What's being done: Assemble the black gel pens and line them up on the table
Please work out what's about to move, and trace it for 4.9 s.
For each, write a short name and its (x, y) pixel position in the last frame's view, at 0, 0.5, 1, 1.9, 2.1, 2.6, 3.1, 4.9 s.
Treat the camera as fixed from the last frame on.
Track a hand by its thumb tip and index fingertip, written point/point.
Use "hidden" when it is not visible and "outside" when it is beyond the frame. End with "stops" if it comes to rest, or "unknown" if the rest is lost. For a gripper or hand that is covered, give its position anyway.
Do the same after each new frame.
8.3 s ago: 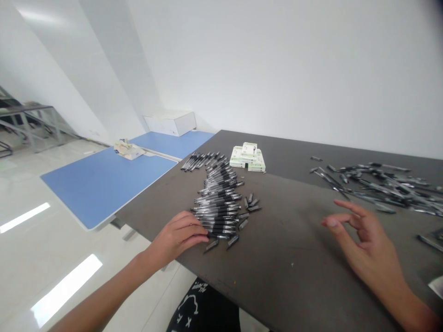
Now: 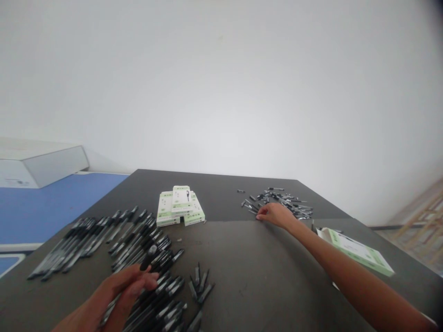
clear pen barrel with black grip: hidden hidden hidden (192, 327) outside outside (152, 286) hidden
small silver pen tip cone: hidden hidden hidden outside outside (200, 329) (180, 297) hidden
right hand: (258, 217)/(258, 213) (257, 219)/(257, 215) (247, 215)/(244, 218) outside outside outside (226, 307)/(223, 296) (261, 217)/(260, 213)

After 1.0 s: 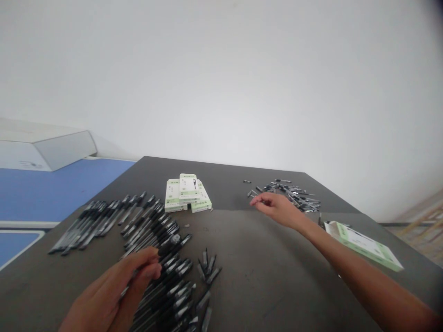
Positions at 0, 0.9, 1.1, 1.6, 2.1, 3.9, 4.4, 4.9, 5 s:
clear pen barrel with black grip: hidden (202, 306) (190, 321) outside (163, 268) hidden hidden hidden (154, 268)
small silver pen tip cone: hidden (251, 315) outside (210, 309) (190, 279) hidden hidden hidden (179, 275)
thin black ink refill: hidden hidden hidden hidden hidden (265, 205) (264, 206) (268, 211) (269, 233)
right hand: (254, 205)/(251, 208) (252, 321)/(248, 321) outside outside (234, 290)/(230, 280) (266, 208)/(266, 204) (266, 206)/(265, 203) (265, 209)/(264, 211) (264, 228)/(256, 218)

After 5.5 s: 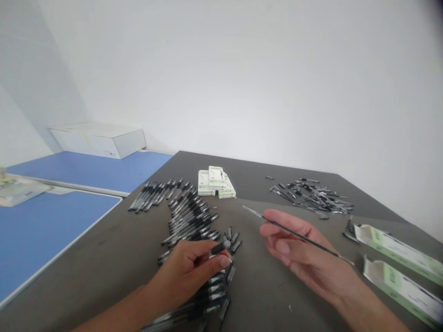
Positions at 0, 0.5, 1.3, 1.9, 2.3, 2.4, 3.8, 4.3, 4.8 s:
clear pen barrel with black grip: (217, 249) (221, 262) (224, 264) (214, 246) (214, 251) (214, 251) (237, 277) (246, 297) (244, 291)
small silver pen tip cone: (230, 261) (235, 272) (236, 279) (231, 266) (234, 275) (233, 274) (253, 266) (267, 289) (262, 279)
thin black ink refill: (298, 235) (276, 234) (277, 235) hidden hidden hidden hidden hidden hidden
left hand: (228, 258)/(221, 270) (233, 271)/(226, 284) (236, 276)/(225, 291) (235, 261)/(233, 272) (235, 270)/(225, 288) (234, 270)/(226, 289) (233, 275)/(220, 317) (245, 298)/(234, 328) (244, 305)/(231, 329)
right hand: (279, 237)/(266, 215) (274, 226)/(257, 251) (267, 233)/(253, 257) (236, 286)/(229, 260) (232, 287)/(224, 273) (233, 284)/(226, 273) (254, 269)/(251, 264) (252, 307)/(261, 282) (263, 304)/(241, 256)

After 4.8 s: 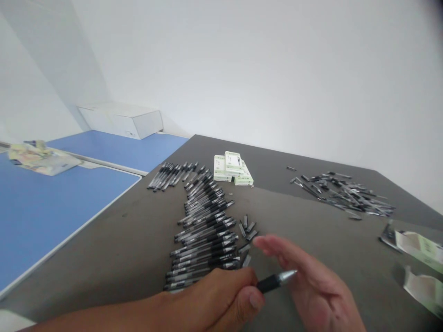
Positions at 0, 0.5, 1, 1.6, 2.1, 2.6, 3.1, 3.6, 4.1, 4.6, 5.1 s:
clear pen barrel with black grip: (266, 285) (267, 284) (260, 281) (266, 277) (267, 276) (260, 275) (252, 262) (210, 197) (219, 204) (243, 247) (249, 254)
small silver pen tip cone: (287, 276) (289, 274) (278, 268) (281, 267) (281, 266) (274, 266) (264, 252) (214, 180) (224, 191) (259, 242) (265, 252)
black pen cap: (241, 295) (241, 295) (241, 295) (241, 295) (241, 295) (241, 295) (241, 295) (241, 295) (245, 298) (281, 242) (285, 250)
left hand: (267, 302)/(248, 319) (266, 294)/(256, 310) (266, 297)/(270, 300) unknown
right hand: (299, 312)/(268, 250) (290, 277)/(263, 255) (269, 285)/(252, 270) (269, 280)/(265, 264) (271, 278)/(262, 265) (267, 271)/(259, 261) (254, 270)/(242, 252) (262, 294)/(259, 287) (247, 307)/(242, 299) (278, 252)/(272, 244) (288, 257)/(284, 247)

